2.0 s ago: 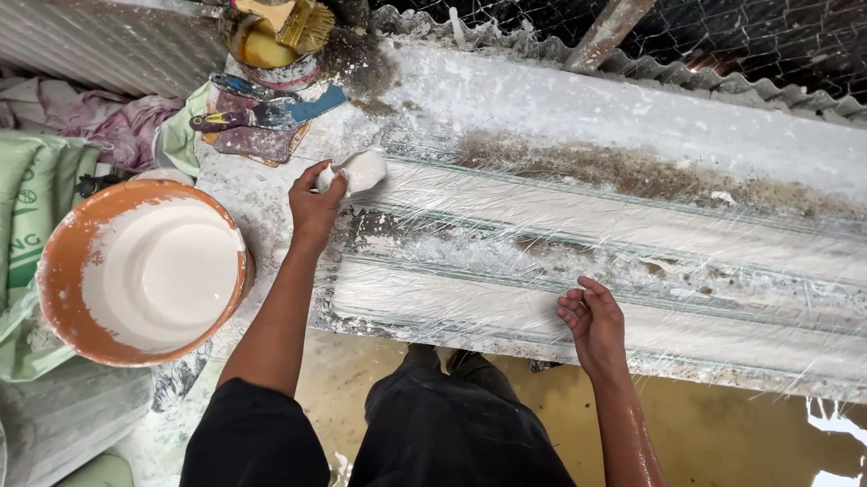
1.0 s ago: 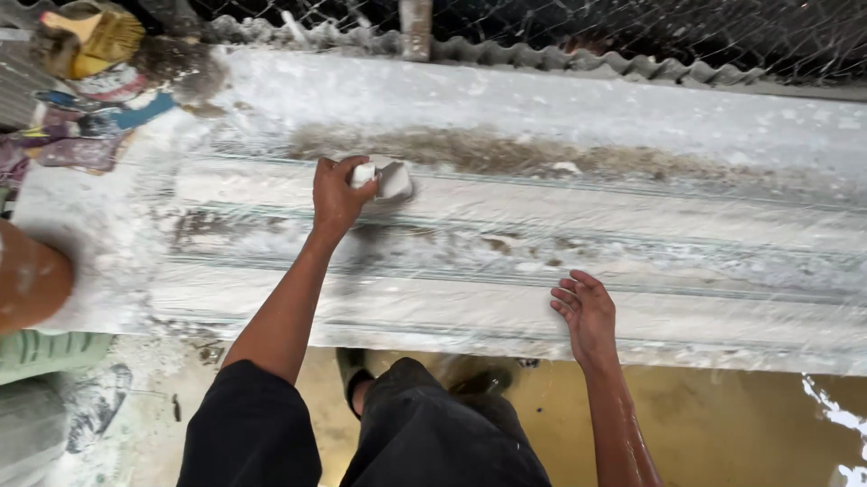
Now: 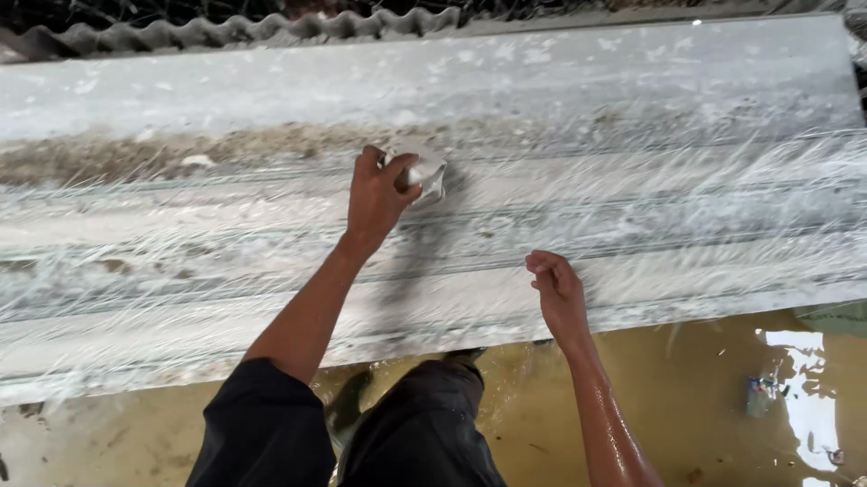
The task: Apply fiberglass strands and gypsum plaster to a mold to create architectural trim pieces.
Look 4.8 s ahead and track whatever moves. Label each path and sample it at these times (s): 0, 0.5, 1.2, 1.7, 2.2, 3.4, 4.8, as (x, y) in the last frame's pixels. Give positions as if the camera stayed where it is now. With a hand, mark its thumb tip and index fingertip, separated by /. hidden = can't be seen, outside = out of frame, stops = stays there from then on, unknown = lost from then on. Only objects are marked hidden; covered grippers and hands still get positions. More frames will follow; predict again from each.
white plastic scoop: (421, 176) (615, 143) outside outside (863, 109) outside outside
left hand: (416, 185)/(412, 156) (607, 175)/(620, 141) (858, 139)/outside outside (865, 140)/(866, 110) outside outside
right hand: (542, 270)/(535, 260) (688, 235)/(682, 221) (850, 208)/(838, 199) outside outside/(864, 189) (385, 354)/(372, 355) outside

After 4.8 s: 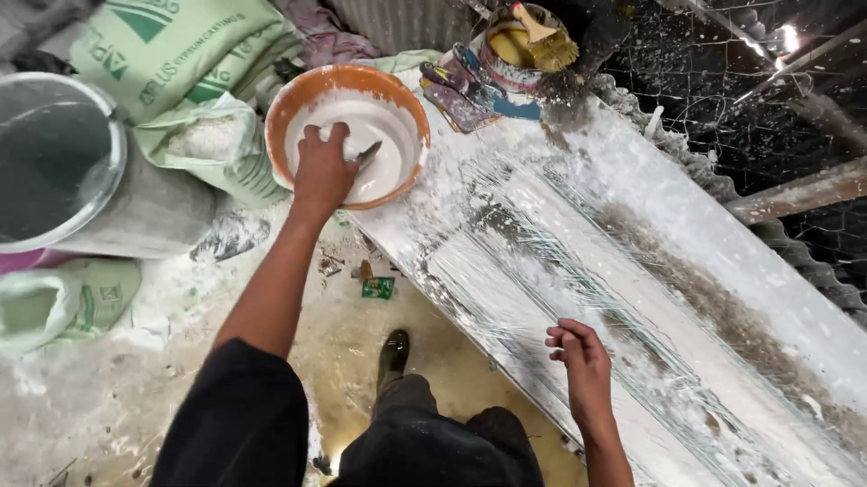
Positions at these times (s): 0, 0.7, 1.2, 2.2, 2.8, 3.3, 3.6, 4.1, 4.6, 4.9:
white plastic scoop: (349, 152) (383, 164) (417, 157) (446, 245) (513, 305) (681, 460) outside outside outside outside
left hand: (354, 164)/(347, 129) (360, 159)/(367, 168) (380, 149)/(394, 142) (430, 243)/(427, 224) (504, 300)/(511, 277) (673, 453)/(682, 430) outside outside outside outside
right hand: (571, 336)/(563, 323) (567, 354)/(563, 338) (614, 417)/(610, 400) (613, 485)/(610, 467) outside outside outside outside outside outside

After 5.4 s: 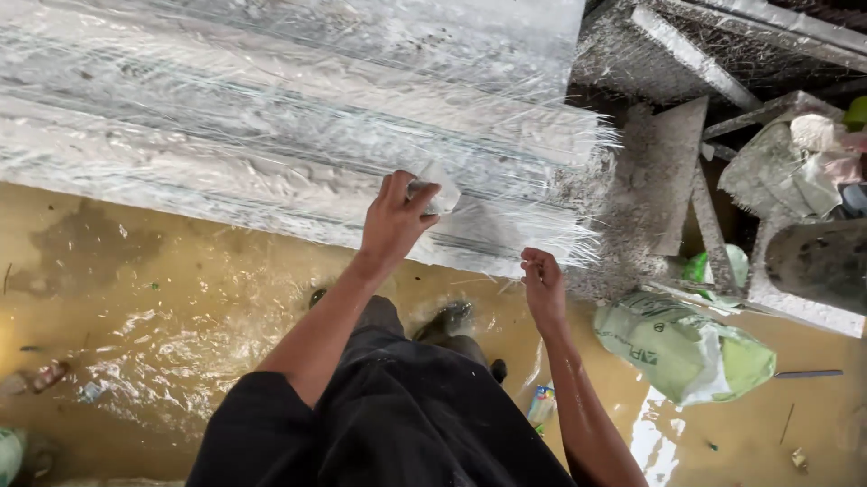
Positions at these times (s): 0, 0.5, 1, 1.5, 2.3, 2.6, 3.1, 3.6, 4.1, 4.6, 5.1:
white plastic scoop: (436, 192) (548, 227) (475, 199) (198, 209) outside outside outside outside outside outside outside
left hand: (436, 218)/(436, 188) (554, 240)/(552, 216) (492, 203)/(473, 191) (204, 229)/(165, 224) outside outside outside outside outside outside outside
right hand: (530, 263)/(526, 252) (552, 266)/(549, 255) (552, 245)/(553, 233) (393, 221)/(386, 207) (54, 165)/(44, 155) outside outside outside outside outside outside

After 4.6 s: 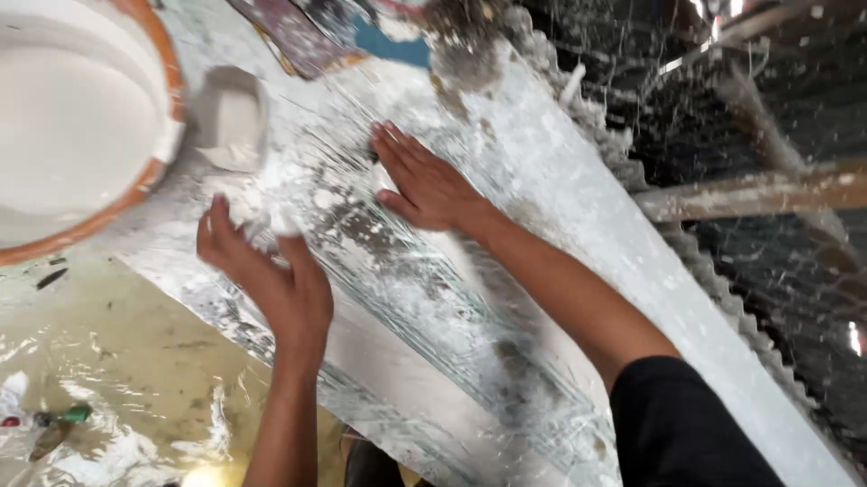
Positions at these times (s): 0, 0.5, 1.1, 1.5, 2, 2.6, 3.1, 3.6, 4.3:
left hand: (280, 231)/(216, 196) (451, 454)/(425, 432) outside outside outside outside outside outside outside
right hand: (378, 191)/(378, 133) (542, 359)/(537, 301) outside/(716, 484) outside outside outside outside outside outside

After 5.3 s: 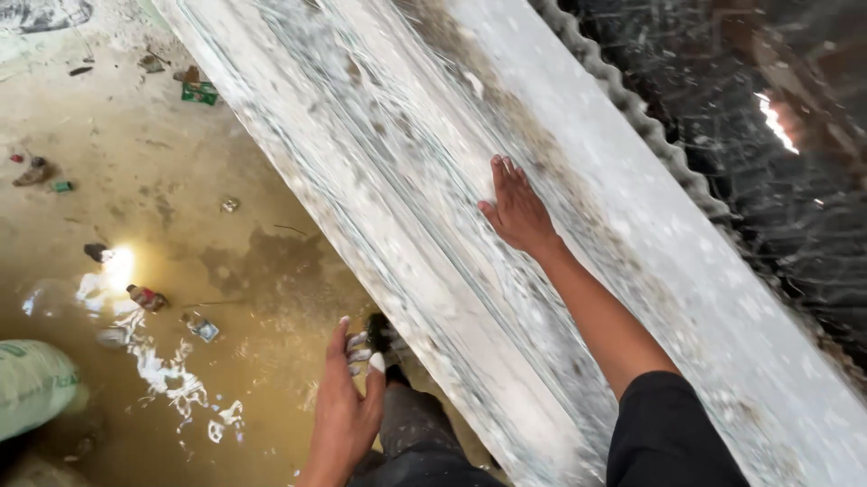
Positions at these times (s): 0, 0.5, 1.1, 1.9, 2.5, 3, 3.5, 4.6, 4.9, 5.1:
left hand: (374, 369)/(340, 320) (254, 158)/(226, 119) outside outside outside outside outside outside outside outside
right hand: (481, 200)/(499, 155) (360, 50)/(375, 2) outside outside outside outside (193, 13)/outside (552, 469)/(553, 418) outside outside

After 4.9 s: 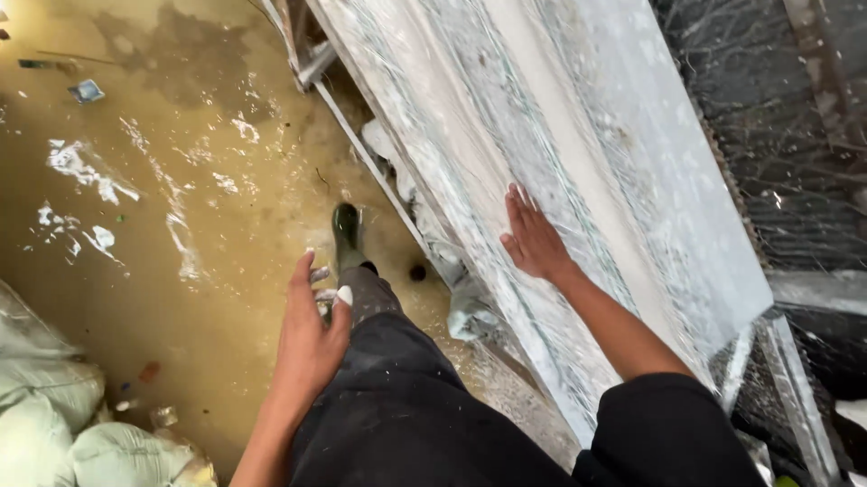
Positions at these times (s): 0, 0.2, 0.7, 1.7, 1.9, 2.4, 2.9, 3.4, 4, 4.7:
left hand: (342, 301)/(306, 253) (392, 360)/(363, 311) (526, 445)/(505, 400) outside/(542, 474) outside/(526, 454) (439, 381)/(411, 338) (330, 297)/(293, 248) (219, 51)/(190, 12) outside outside
right hand: (502, 233)/(511, 193) (535, 295)/(543, 258) (596, 401)/(602, 367) (606, 440)/(624, 413) (582, 393)/(604, 367) (497, 245)/(520, 207) (438, 144)/(461, 95) outside outside outside

